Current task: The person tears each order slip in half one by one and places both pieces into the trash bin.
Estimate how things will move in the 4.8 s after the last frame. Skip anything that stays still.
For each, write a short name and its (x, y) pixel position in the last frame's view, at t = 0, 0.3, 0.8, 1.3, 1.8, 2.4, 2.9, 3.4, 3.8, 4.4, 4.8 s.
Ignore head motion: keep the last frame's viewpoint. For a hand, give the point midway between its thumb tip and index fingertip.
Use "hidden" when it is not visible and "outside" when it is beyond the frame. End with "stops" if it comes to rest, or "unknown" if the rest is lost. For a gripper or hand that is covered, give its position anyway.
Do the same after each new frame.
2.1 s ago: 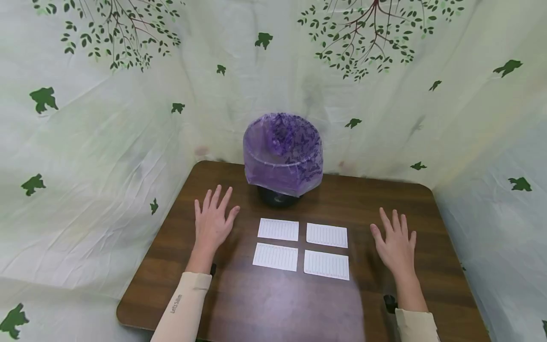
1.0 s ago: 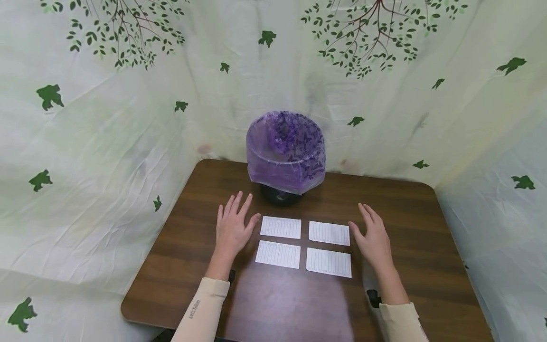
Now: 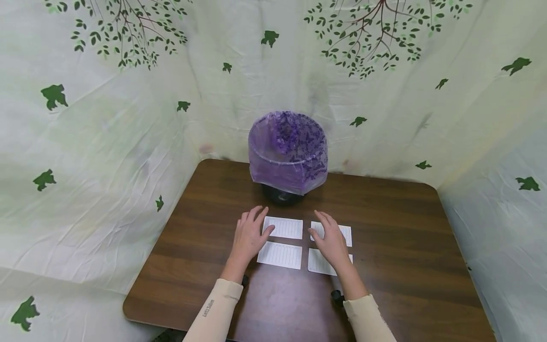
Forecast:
left hand: (263, 217) (266, 218) (268, 221) (268, 221) (271, 221) (274, 221) (274, 221) (275, 221) (273, 223) (276, 219) (283, 214)
right hand: (304, 219) (294, 221) (287, 223) (285, 225) (282, 224) (282, 223) (280, 223) (279, 223) (277, 221) (280, 220) (285, 215)

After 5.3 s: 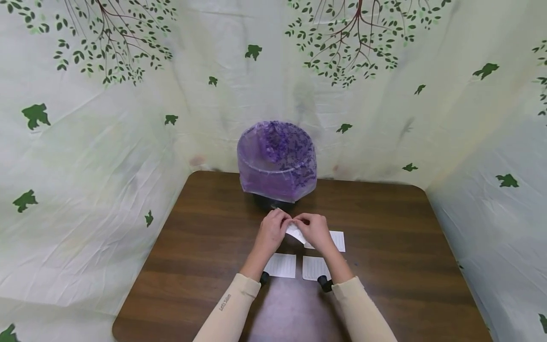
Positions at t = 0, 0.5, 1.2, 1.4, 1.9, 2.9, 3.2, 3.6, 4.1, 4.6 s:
white lined order slip: (293, 231) (299, 232) (301, 231) (303, 231) (305, 230) (319, 224) (320, 221) (317, 197) (298, 156) (284, 150)
left hand: (283, 219) (288, 221) (288, 221) (288, 221) (288, 224) (285, 224) (283, 221) (273, 193) (263, 150) (262, 152)
right hand: (285, 220) (291, 223) (296, 220) (298, 219) (299, 217) (312, 214) (314, 210) (308, 182) (290, 143) (285, 140)

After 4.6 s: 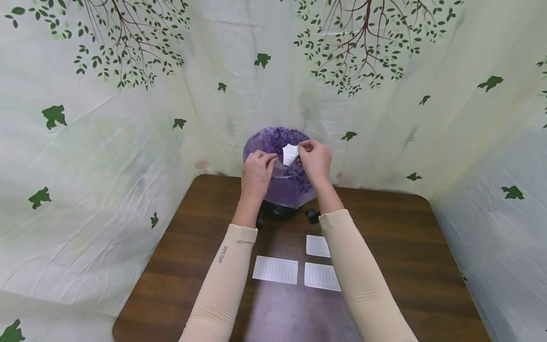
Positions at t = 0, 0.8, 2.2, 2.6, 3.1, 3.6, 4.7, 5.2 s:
left hand: (269, 157) (272, 161) (287, 207) (294, 217) (303, 226) (306, 230) (318, 238) (317, 239)
right hand: (291, 146) (296, 149) (321, 208) (327, 218) (328, 224) (329, 230) (325, 237) (324, 237)

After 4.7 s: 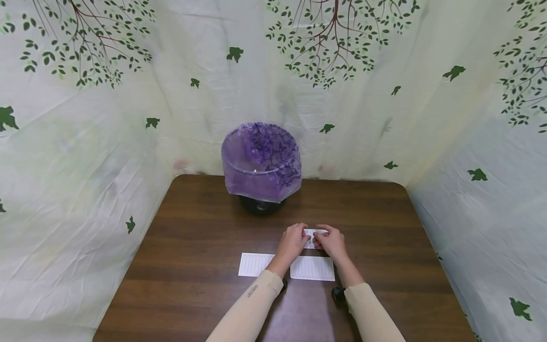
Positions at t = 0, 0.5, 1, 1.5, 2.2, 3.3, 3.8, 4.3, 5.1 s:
white lined order slip: (311, 238) (311, 238) (310, 239) (309, 238) (308, 238) (297, 226) (295, 227) (295, 223) (298, 212)
left hand: (301, 232) (299, 232) (299, 234) (300, 235) (299, 231) (290, 215) (288, 215) (287, 213) (275, 208)
right hand: (307, 230) (306, 230) (306, 232) (305, 234) (302, 232) (293, 216) (291, 217) (294, 214) (299, 215)

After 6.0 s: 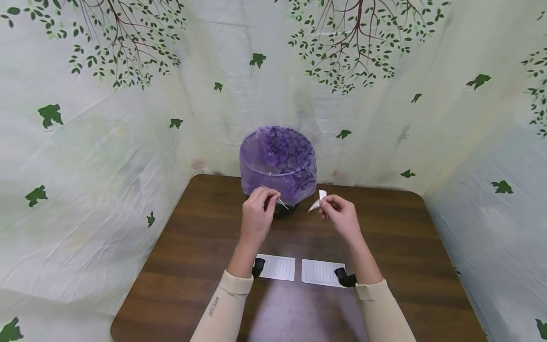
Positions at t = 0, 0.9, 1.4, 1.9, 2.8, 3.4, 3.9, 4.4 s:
white lined order slip: (318, 202) (295, 161) hidden hidden hidden hidden hidden hidden
left hand: (271, 194) (263, 156) (264, 156) (264, 164) (261, 204) (262, 225) (261, 236) (261, 246)
right hand: (313, 203) (289, 160) (287, 159) (294, 164) (310, 208) (306, 228) (296, 242) (287, 252)

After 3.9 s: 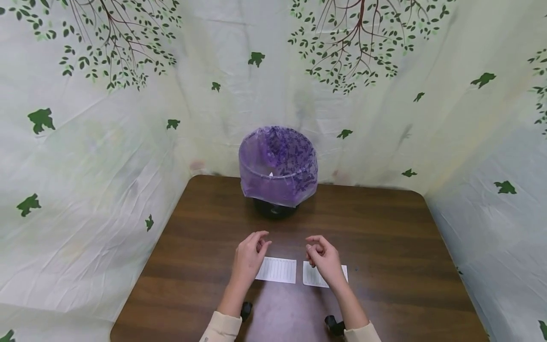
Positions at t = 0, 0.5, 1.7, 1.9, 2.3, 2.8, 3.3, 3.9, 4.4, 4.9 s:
white lined order slip: (275, 270) (275, 270) (275, 270) (275, 270) (276, 270) (275, 270) (275, 272) (278, 270) (282, 263) (286, 261)
left hand: (262, 238) (262, 249) (265, 260) (264, 261) (264, 261) (264, 262) (263, 264) (268, 260) (272, 253) (278, 249)
right hand: (297, 244) (287, 254) (273, 259) (273, 259) (273, 262) (272, 266) (272, 266) (275, 261) (280, 256) (283, 252)

